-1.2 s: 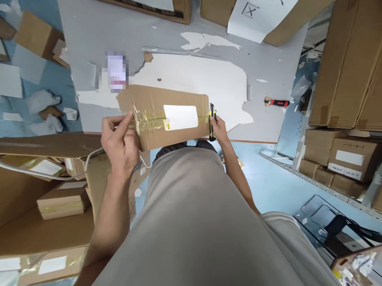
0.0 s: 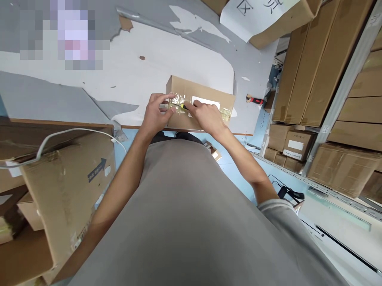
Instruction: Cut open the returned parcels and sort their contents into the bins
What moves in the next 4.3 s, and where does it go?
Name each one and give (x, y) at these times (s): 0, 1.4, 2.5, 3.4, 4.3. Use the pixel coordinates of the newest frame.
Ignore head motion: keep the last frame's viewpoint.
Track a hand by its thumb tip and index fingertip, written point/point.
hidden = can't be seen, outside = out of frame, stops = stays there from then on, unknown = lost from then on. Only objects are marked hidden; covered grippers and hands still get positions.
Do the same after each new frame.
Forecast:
taped cardboard parcel with book: (200, 104) (195, 107) (206, 101) (206, 105) (207, 108)
black and yellow utility knife: (186, 106) (244, 119) (240, 111) (195, 116) (190, 129)
left hand: (176, 109)/(174, 96) (171, 101)/(167, 96) (173, 103)/(169, 101) (189, 90)/(185, 80) (191, 83)/(187, 84)
right hand: (194, 111)/(186, 105) (242, 119)/(232, 117) (239, 111)/(233, 103) (192, 118)/(193, 105) (190, 135)/(188, 124)

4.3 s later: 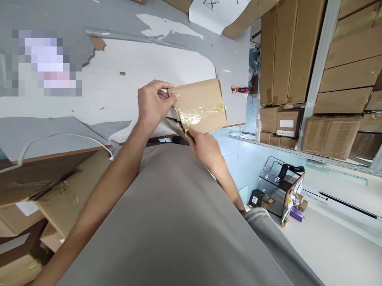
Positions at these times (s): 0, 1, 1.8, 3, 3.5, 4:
taped cardboard parcel with book: (197, 109) (201, 102) (197, 102) (198, 106) (208, 107) (198, 105)
black and yellow utility knife: (186, 132) (225, 113) (221, 117) (226, 113) (226, 104) (229, 109)
left hand: (177, 90)/(173, 91) (223, 111)/(224, 102) (217, 111)/(215, 103) (218, 114)/(216, 105) (212, 106)/(209, 99) (133, 120)/(137, 126)
right hand: (188, 137)/(184, 128) (227, 114)/(223, 102) (229, 124)/(224, 115) (230, 116)/(228, 105) (227, 100)/(226, 100) (209, 105)/(223, 87)

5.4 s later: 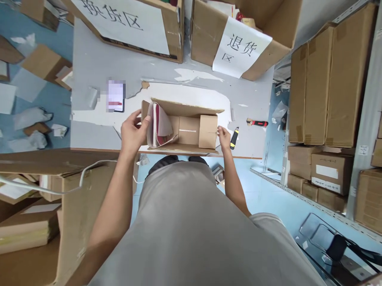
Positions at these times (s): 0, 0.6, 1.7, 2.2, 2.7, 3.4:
taped cardboard parcel with book: (182, 127) (184, 128) (196, 129) (173, 141) stops
pink book: (159, 125) (161, 123) (151, 111) (171, 93) (185, 79) (205, 108)
right hand: (220, 124)/(216, 129) (177, 144)/(174, 140) (195, 120)/(192, 98) (194, 122)/(199, 94) (201, 107)/(212, 89) (217, 117)/(217, 107)

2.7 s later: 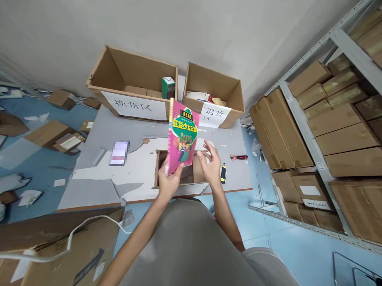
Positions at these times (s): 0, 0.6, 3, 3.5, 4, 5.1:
taped cardboard parcel with book: (182, 171) (182, 171) hidden outside hidden hidden
pink book: (183, 137) (198, 152) hidden hidden hidden hidden
left hand: (187, 163)/(180, 149) (176, 156)/(179, 147) unknown
right hand: (196, 152)/(201, 140) (207, 157)/(206, 151) unknown

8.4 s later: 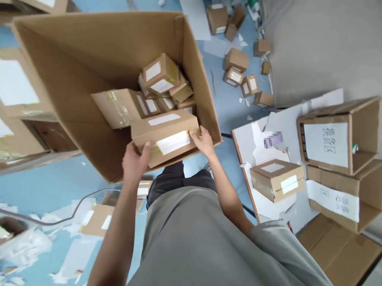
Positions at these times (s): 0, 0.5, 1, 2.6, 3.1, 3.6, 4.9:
long cardboard parcel with white labels: (165, 137) (292, 163) (287, 176) (281, 173) stops
large cardboard parcel with yellow tape: (118, 107) (118, 107) (118, 107) (129, 126) (366, 212) (305, 215) (304, 216)
left hand: (150, 144)/(143, 143) (274, 172)/(266, 162) (283, 185)/(274, 174) (153, 169)/(156, 166) unknown
right hand: (189, 132)/(196, 126) (322, 165)/(322, 154) (294, 160)/(295, 156) (148, 164)/(142, 142) (316, 238)/(349, 238) (286, 230)/(289, 223) (182, 133)/(179, 130)

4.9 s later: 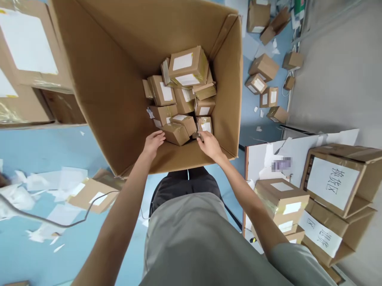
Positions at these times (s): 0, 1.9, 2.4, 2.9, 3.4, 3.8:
small cardboard parcel with yellow tape: (188, 68) (176, 64) (165, 73) (200, 122) (315, 249) (299, 233)
left hand: (163, 135)/(163, 132) (175, 76)/(164, 69) (169, 84)/(158, 76) (191, 143)/(182, 123) (329, 272)/(334, 244) (304, 236)/(306, 225)
right hand: (198, 138)/(195, 133) (186, 81)/(190, 73) (174, 91)/(176, 83) (209, 139)/(222, 115) (330, 281)/(343, 272) (318, 255)/(314, 240)

